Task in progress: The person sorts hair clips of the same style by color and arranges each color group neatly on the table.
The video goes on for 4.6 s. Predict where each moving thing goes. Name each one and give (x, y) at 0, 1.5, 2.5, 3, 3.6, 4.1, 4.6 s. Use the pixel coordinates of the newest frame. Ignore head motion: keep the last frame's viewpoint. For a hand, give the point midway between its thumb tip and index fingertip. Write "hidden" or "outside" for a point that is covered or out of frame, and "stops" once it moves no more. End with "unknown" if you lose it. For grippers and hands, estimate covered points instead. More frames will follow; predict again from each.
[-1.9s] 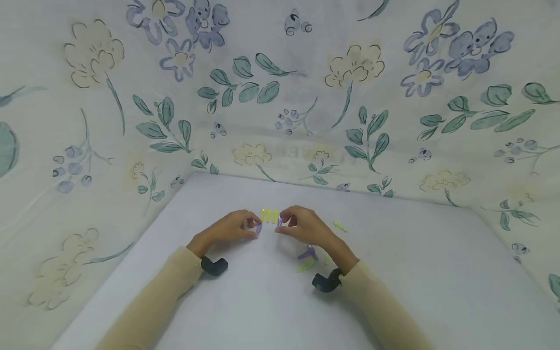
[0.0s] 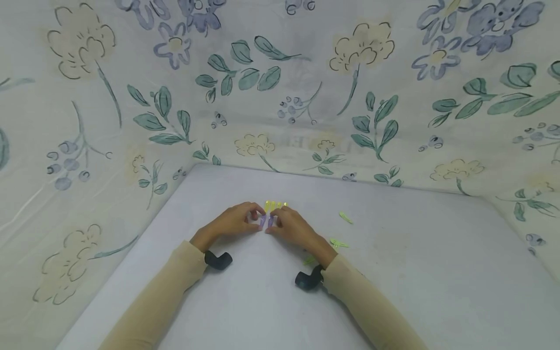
right hand: (263, 224) (330, 235) (338, 215) (339, 216) (341, 219) (340, 220) (343, 215)

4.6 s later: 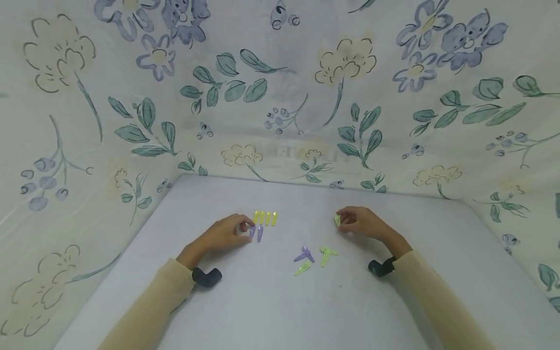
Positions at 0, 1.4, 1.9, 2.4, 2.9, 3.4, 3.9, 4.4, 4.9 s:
green hair clip: (338, 221) (316, 220) (293, 222) (276, 221) (267, 228) (267, 230) (267, 231) (276, 256) (286, 264)
right hand: (332, 223) (310, 223) (286, 226) (269, 225) (259, 231) (260, 233) (260, 233) (270, 258) (297, 252)

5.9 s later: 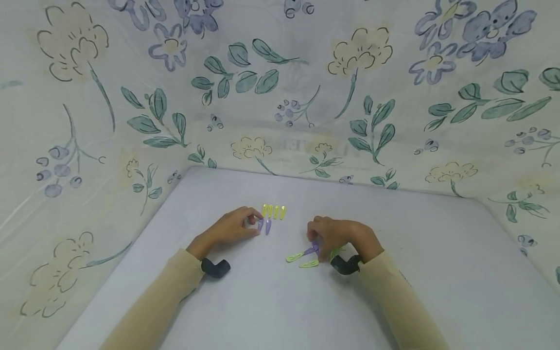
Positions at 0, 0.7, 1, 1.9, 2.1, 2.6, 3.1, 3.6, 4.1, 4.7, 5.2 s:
purple hair clip: (315, 244) (315, 233) (309, 220) (292, 218) (286, 220) (275, 226) stops
right hand: (310, 252) (309, 236) (302, 223) (284, 221) (278, 221) (268, 227) (266, 229) (266, 230) (267, 229) (292, 235) (305, 253)

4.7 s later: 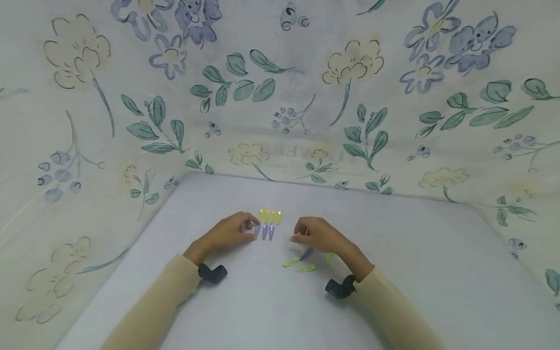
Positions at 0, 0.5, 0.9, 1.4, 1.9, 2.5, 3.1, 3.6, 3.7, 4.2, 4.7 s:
purple hair clip: (306, 254) (309, 251) (309, 252) (308, 252) (307, 252) (309, 249) (306, 244) (299, 232) (297, 231) (287, 225) (280, 229)
right hand: (288, 239) (301, 257) (300, 259) (299, 257) (300, 256) (302, 253) (299, 248) (292, 235) (290, 233) (279, 228) (272, 228)

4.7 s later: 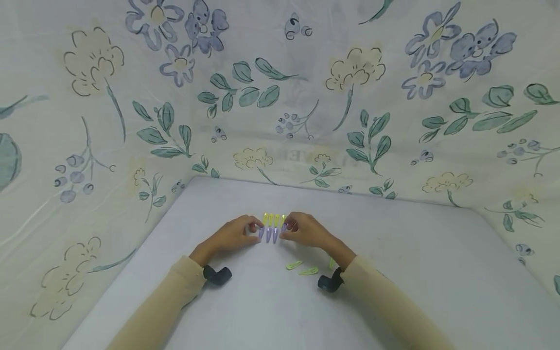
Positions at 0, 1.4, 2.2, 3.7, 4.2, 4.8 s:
left hand: (255, 233) (256, 234) (255, 233) (280, 249) (293, 266) (290, 264)
right hand: (276, 231) (275, 237) (275, 236) (329, 257) (326, 262) (327, 263)

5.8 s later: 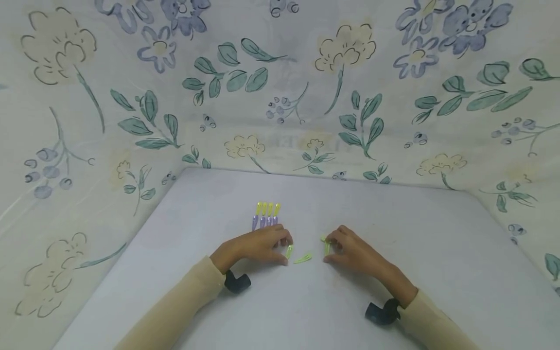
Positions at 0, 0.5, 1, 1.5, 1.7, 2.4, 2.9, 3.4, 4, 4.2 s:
green hair clip: (289, 252) (286, 243) (260, 222) (251, 227) (252, 231) (249, 237) stops
left hand: (284, 255) (280, 245) (254, 226) (246, 232) (245, 234) (243, 239) stops

